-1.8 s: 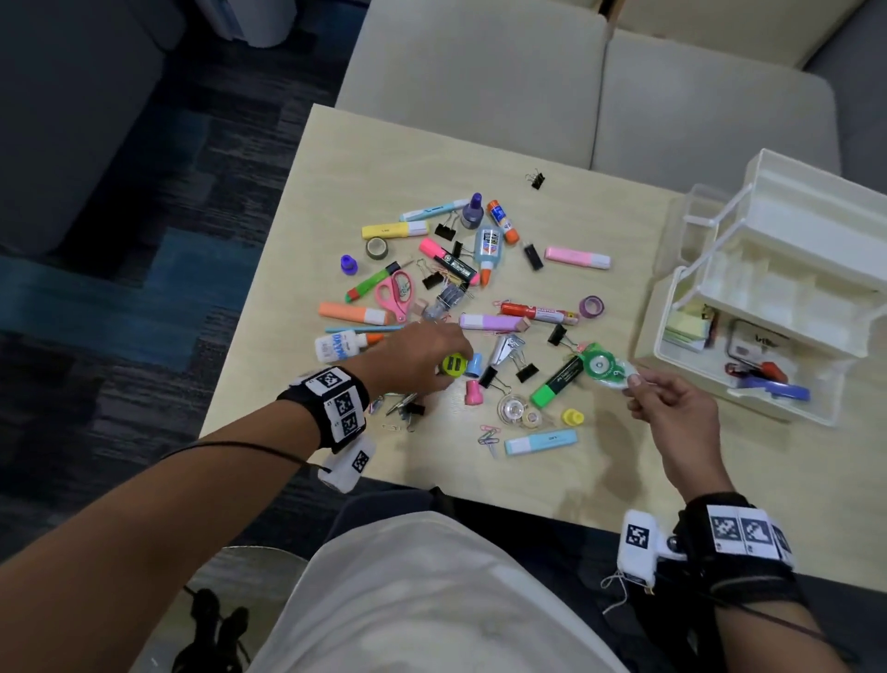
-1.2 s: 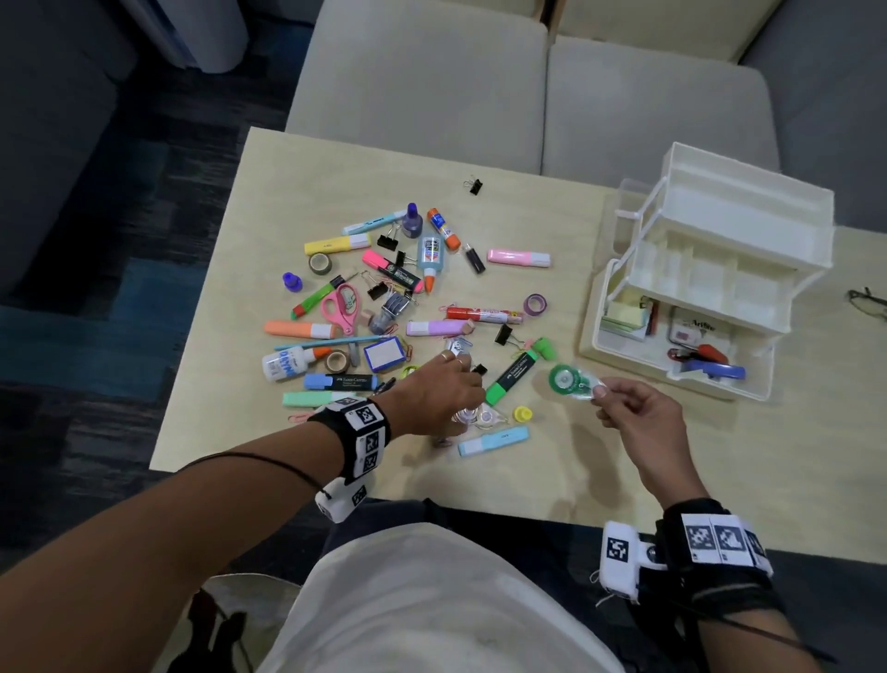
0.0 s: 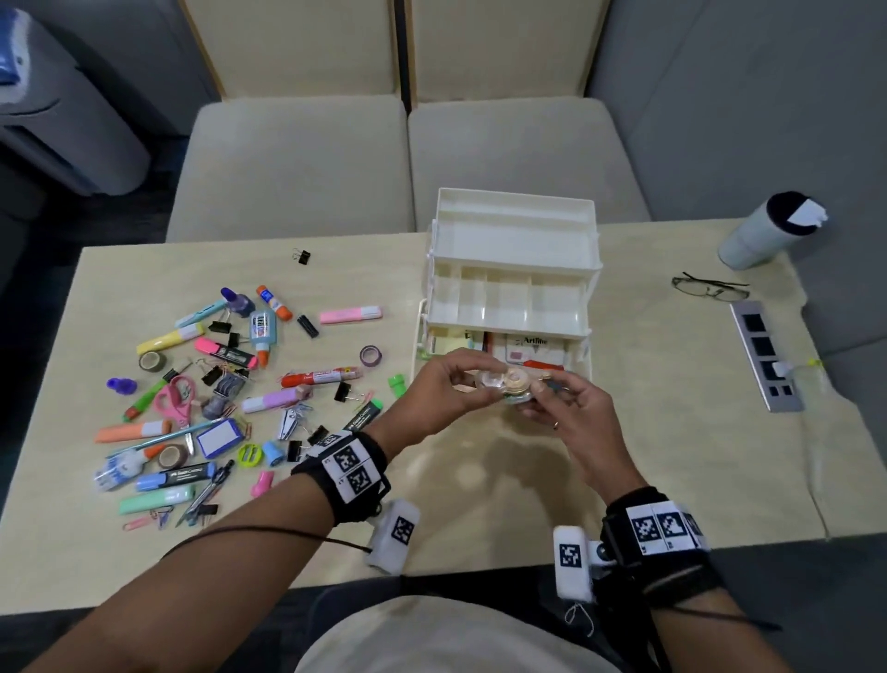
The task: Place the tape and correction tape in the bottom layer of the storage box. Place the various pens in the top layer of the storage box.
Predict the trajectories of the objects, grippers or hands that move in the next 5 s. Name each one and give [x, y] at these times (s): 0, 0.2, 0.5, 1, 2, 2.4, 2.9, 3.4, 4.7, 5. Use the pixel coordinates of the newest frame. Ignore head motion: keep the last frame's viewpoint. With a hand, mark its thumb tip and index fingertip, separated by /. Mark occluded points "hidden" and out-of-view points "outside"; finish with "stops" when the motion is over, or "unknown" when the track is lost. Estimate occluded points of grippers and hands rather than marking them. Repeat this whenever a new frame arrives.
green correction tape: [521, 394] [536, 380] [529, 372] [505, 356] hidden hidden hidden hidden hidden hidden
clear and beige correction tape: [506, 380] [513, 376] [508, 367] [494, 349] hidden hidden hidden hidden hidden hidden
light blue and white pen: [201, 314] [201, 314] [201, 314] [201, 314] [201, 314] [201, 314] [201, 314] [201, 314] [180, 323] [281, 325]
thin blue pen: [164, 437] [164, 437] [164, 437] [164, 437] [164, 437] [164, 437] [164, 437] [164, 437] [191, 426] [185, 408]
left hand: [500, 389]/[504, 367] [505, 384]/[511, 363] [501, 368]/[491, 359] [502, 347]/[494, 351] [516, 341]/[514, 345] [516, 343]/[514, 346] [299, 389]/[297, 382] [131, 437]/[134, 428] [171, 431]/[181, 427] [177, 420]/[180, 416]
right hand: [535, 384]/[537, 368] [540, 383]/[538, 361] [540, 372]/[537, 354] [565, 374]/[565, 363] [566, 381]/[566, 373] [559, 376]/[556, 369] [397, 360]/[389, 356] [209, 352]/[206, 354] [177, 336]/[167, 325] [279, 339]/[265, 321]

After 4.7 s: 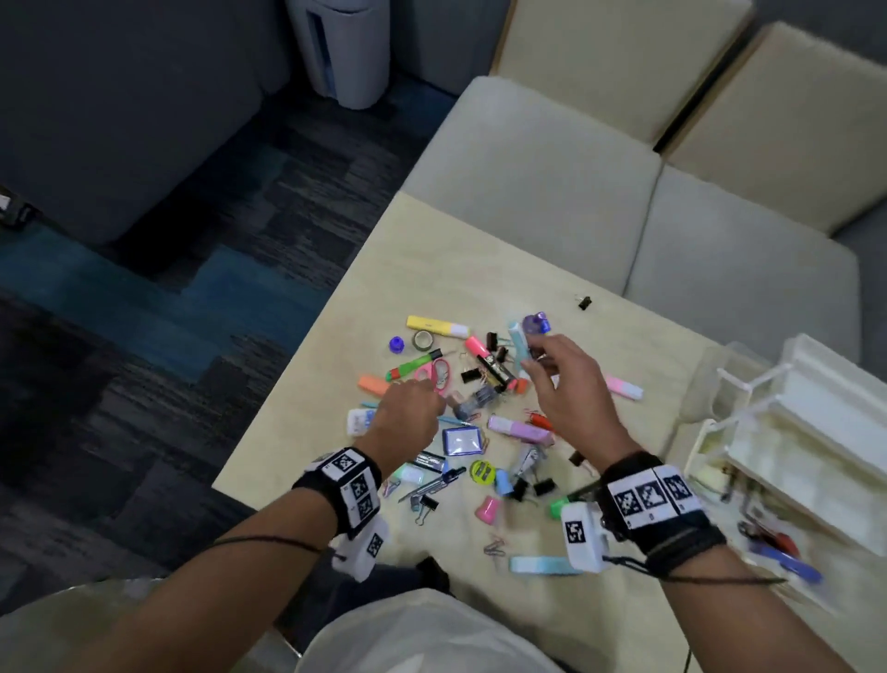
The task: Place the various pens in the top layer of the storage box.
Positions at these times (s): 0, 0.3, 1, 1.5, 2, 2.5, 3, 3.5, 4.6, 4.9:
light blue and white pen: [520, 341] [624, 400] outside [886, 390] [876, 393] stops
thin blue pen: [450, 420] [473, 411] outside outside outside stops
green pen with red end: [413, 365] [413, 365] [413, 365] [413, 365] [413, 365] [413, 365] [413, 365] [413, 365] [422, 358] [449, 354]
red marker: [542, 422] [542, 422] [542, 422] [542, 422] [542, 422] [542, 422] [542, 422] [555, 426] [558, 449] [595, 443]
left hand: [435, 417]/[436, 413] [459, 417]/[459, 413] [886, 395]/[873, 397] [877, 388]/[871, 390] outside/[879, 401] [834, 413]/[844, 405] [562, 435]/[574, 430] [399, 445]/[410, 441] [424, 368]/[406, 363] [455, 360]/[445, 363]
right hand: [527, 360]/[521, 344] [633, 421]/[631, 400] outside outside outside outside [655, 427]/[650, 419] [567, 442]/[562, 431] [563, 456]/[553, 443] [602, 458]/[595, 439]

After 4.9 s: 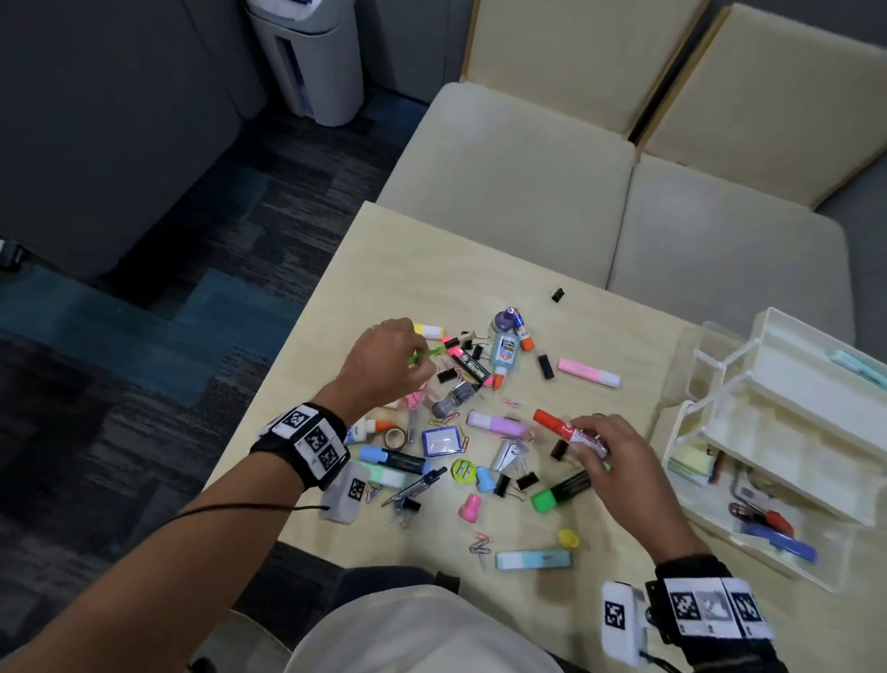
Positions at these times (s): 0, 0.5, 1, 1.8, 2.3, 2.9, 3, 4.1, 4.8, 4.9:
green pen with red end: [420, 355] [710, 326] [825, 338] [789, 334] stops
red marker: [570, 433] [745, 472] outside [844, 372] [841, 363] stops
black and silver drawing compass: [416, 486] [416, 486] [416, 486] [416, 486] [416, 486] [416, 486] [416, 486] [427, 467] [397, 419] [399, 418]
left hand: [424, 361]/[416, 364] [701, 325]/[690, 327] [826, 322]/[819, 329] [706, 357]/[714, 348] [531, 389]/[539, 381] [397, 459]/[401, 458] [394, 473]/[395, 472] [412, 489]/[396, 493] [377, 443]/[368, 449] [381, 442]/[372, 448]
right hand: [575, 447]/[567, 429] [750, 487]/[748, 465] outside outside/[874, 373] [879, 377]/[873, 363] [545, 475]/[535, 459] [531, 484]/[522, 464] [531, 474]/[532, 468] [517, 476]/[511, 464] [494, 482]/[492, 467]

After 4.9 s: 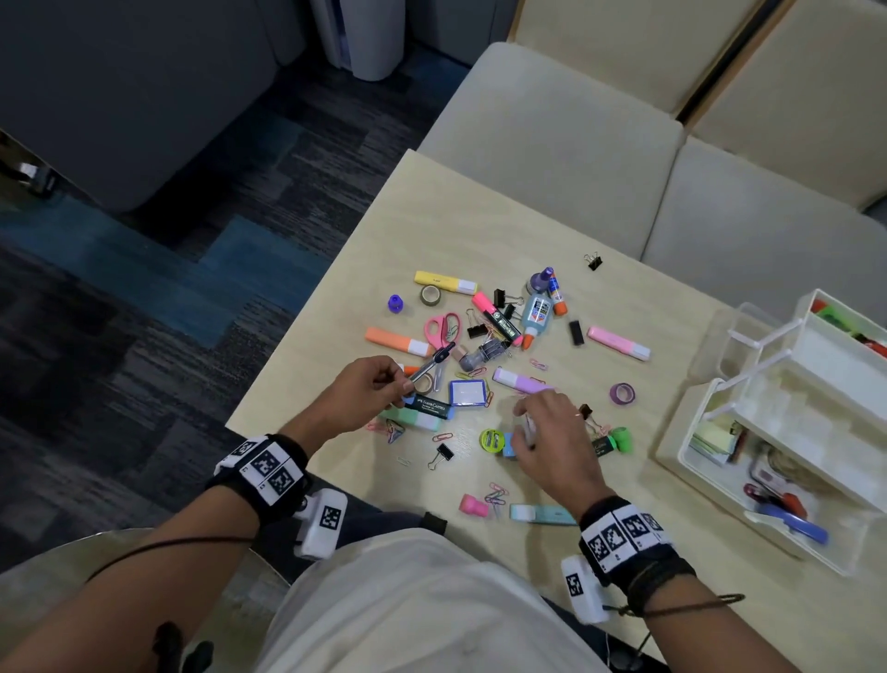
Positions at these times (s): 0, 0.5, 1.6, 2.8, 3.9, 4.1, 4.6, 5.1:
black and silver drawing compass: [428, 365] [434, 368] [471, 379] outside [863, 327] stops
small pink stamp: [474, 505] [463, 509] [535, 482] stops
pastel blue highlighter: [543, 515] [543, 515] [540, 514] outside [886, 389] outside stops
left hand: [411, 384]/[401, 389] [412, 387]/[404, 392] [444, 392]/[436, 394] [867, 286]/[879, 301] [849, 308]/[846, 307] [795, 318]/[801, 311] [589, 325]/[603, 317] [444, 364]/[454, 357]
right hand: [518, 434]/[518, 420] [470, 510]/[470, 509] [549, 520]/[543, 511] outside outside outside [821, 373]/[825, 360] [630, 364]/[614, 343]

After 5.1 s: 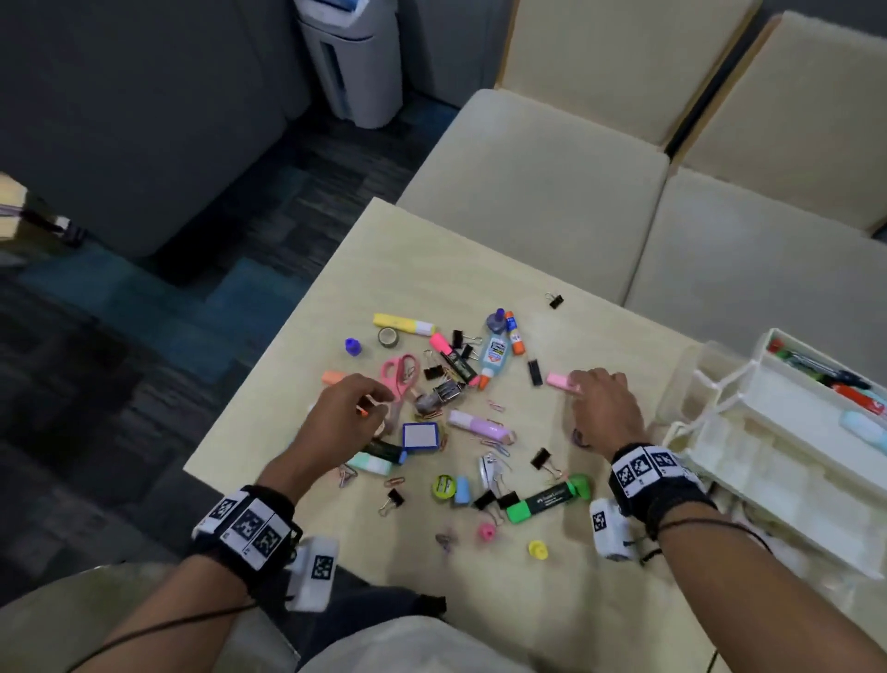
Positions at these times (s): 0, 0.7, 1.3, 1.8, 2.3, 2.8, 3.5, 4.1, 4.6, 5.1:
pastel pink highlighter: [571, 384] [575, 404] [600, 423] outside outside outside outside stops
pastel yellow highlighter: [403, 323] [416, 326] [480, 305] [737, 364] [820, 411] [804, 401] [791, 387] stops
pastel orange highlighter: [337, 379] [337, 379] [337, 379] [337, 379] [337, 379] [337, 379] [337, 379] [337, 379] [337, 379] [363, 389]
left hand: [385, 409]/[394, 402] [414, 330]/[422, 316] [477, 311]/[483, 302] [741, 375]/[753, 358] [818, 413]/[820, 421] [815, 404]/[825, 400] [689, 411]/[704, 398] [348, 437]/[360, 426] [324, 432]/[330, 421] [367, 398]/[372, 381]
right hand: [589, 405]/[574, 384] [564, 411]/[575, 399] [617, 421]/[643, 407] outside outside [886, 464]/outside [781, 454]/[785, 451] [463, 383]/[459, 369] [453, 408]/[454, 405] [460, 438]/[464, 431]

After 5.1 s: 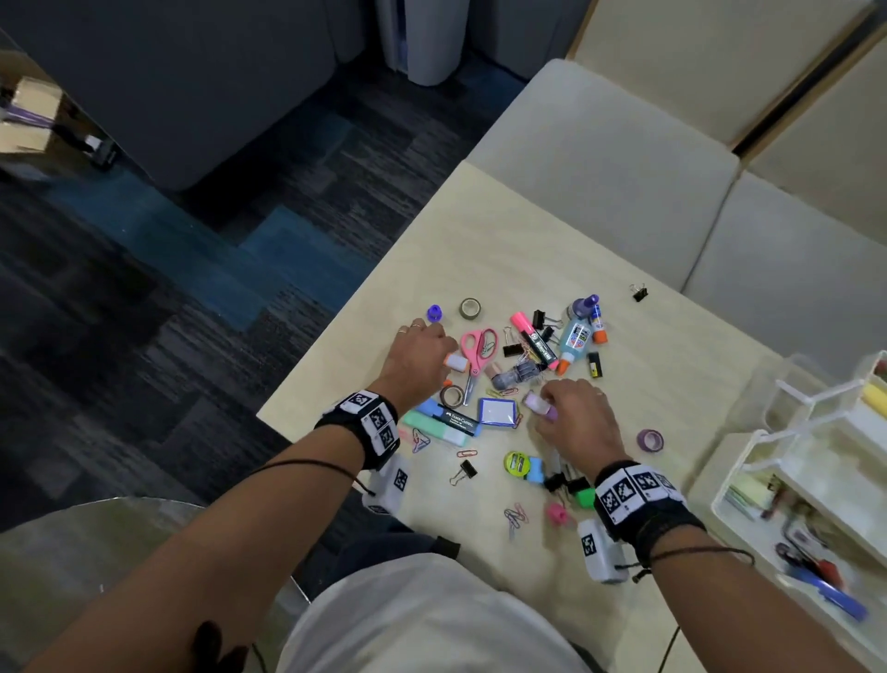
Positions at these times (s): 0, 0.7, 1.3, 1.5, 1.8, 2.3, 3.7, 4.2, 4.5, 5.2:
pastel orange highlighter: [446, 358] [594, 370] [860, 424] outside outside [880, 430] [879, 415] [879, 415] hidden hidden
pastel purple highlighter: [546, 408] [654, 433] outside outside [883, 469] [868, 462] hidden hidden hidden hidden
pastel mint highlighter: [434, 427] [434, 427] [434, 427] [434, 427] [434, 427] [434, 427] [434, 427] [447, 436] [443, 432] [495, 405]
black highlighter with pink cap: [535, 341] [535, 341] [535, 341] [535, 341] [535, 341] [535, 341] [535, 341] [534, 338] [531, 333] [554, 335]
left hand: [448, 368]/[453, 350] [600, 377]/[607, 368] outside/[885, 423] outside outside outside [420, 456]/[424, 430] [420, 449]/[427, 441] [435, 444]/[444, 426] [474, 412]/[492, 402]
right hand: [541, 419]/[547, 412] [695, 419]/[710, 398] outside outside outside outside [557, 464]/[556, 462] [540, 366]/[540, 366] [542, 359]/[540, 359] [554, 358]/[563, 346]

